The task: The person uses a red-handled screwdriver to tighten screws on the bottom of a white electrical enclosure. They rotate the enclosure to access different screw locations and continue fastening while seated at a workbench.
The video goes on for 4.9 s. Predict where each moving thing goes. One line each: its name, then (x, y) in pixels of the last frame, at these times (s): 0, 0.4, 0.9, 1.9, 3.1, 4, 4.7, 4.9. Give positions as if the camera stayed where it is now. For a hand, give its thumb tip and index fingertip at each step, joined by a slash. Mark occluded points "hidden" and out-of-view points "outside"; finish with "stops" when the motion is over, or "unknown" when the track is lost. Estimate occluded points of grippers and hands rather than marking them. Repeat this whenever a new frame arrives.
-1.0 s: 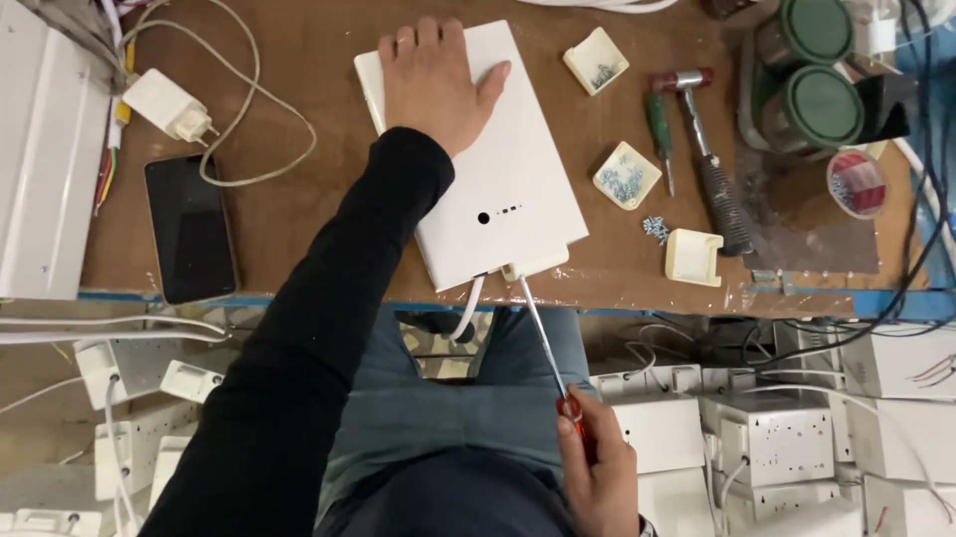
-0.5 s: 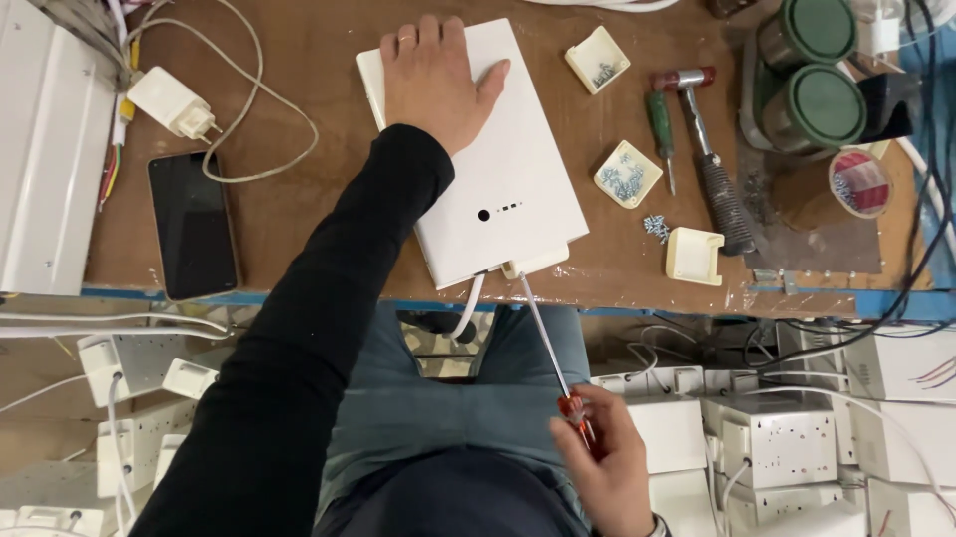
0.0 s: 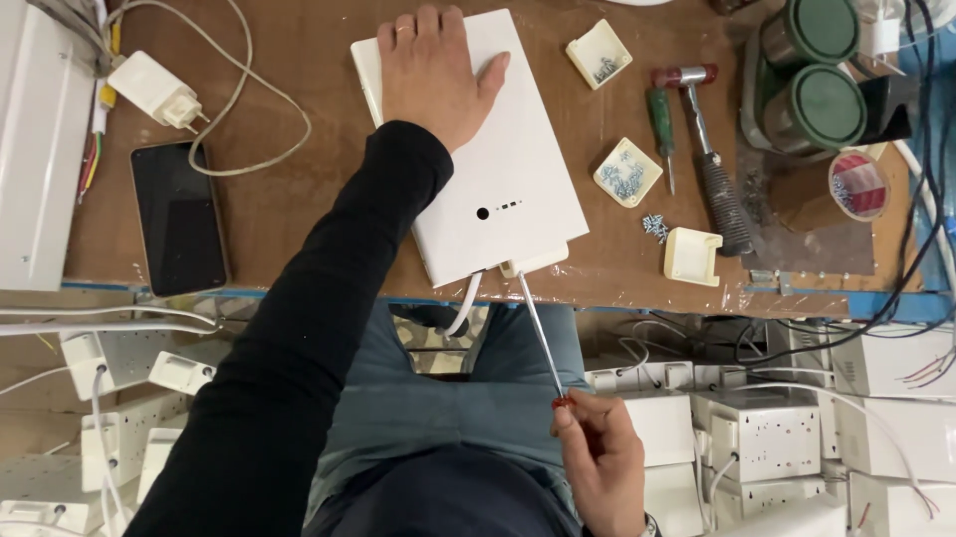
white electrical enclosure: (480, 154) (477, 156) (492, 149) (418, 133) (439, 126) (445, 136) (459, 246) (448, 255)
red-handled screwdriver: (553, 373) (555, 384) (618, 390) (601, 194) (607, 368) (640, 370) (624, 392) (608, 388)
left hand: (500, 58)/(449, 27) (499, 61)/(448, 28) (505, 55)/(461, 22) (300, 52)/(315, 45) outside outside (841, 172)/(839, 121) (836, 174)/(831, 123)
right hand: (563, 416)/(570, 400) (575, 412)/(565, 401) (594, 426)/(593, 427) (505, 270)/(548, 268) (611, 420)/(634, 375) (653, 408)/(687, 390) (645, 462)/(661, 437) (644, 456)/(637, 436)

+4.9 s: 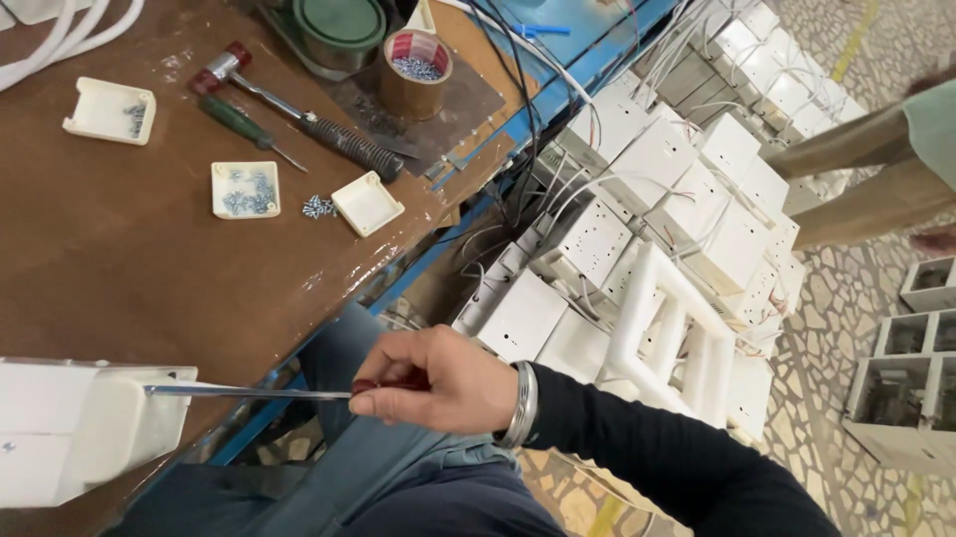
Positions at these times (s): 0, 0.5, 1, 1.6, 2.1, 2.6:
white electrical enclosure: (67, 433) outside outside outside outside outside
red-handled screwdriver: (299, 394) (336, 362) (332, 336) (333, 330) (343, 339) (241, 270)
left hand: (328, 84)/(284, 51) outside outside outside outside outside
right hand: (368, 409)/(367, 395) (385, 388)/(371, 345) (374, 358)/(371, 325) (375, 335)/(369, 339) (375, 321)/(366, 339) (280, 302)/(270, 272)

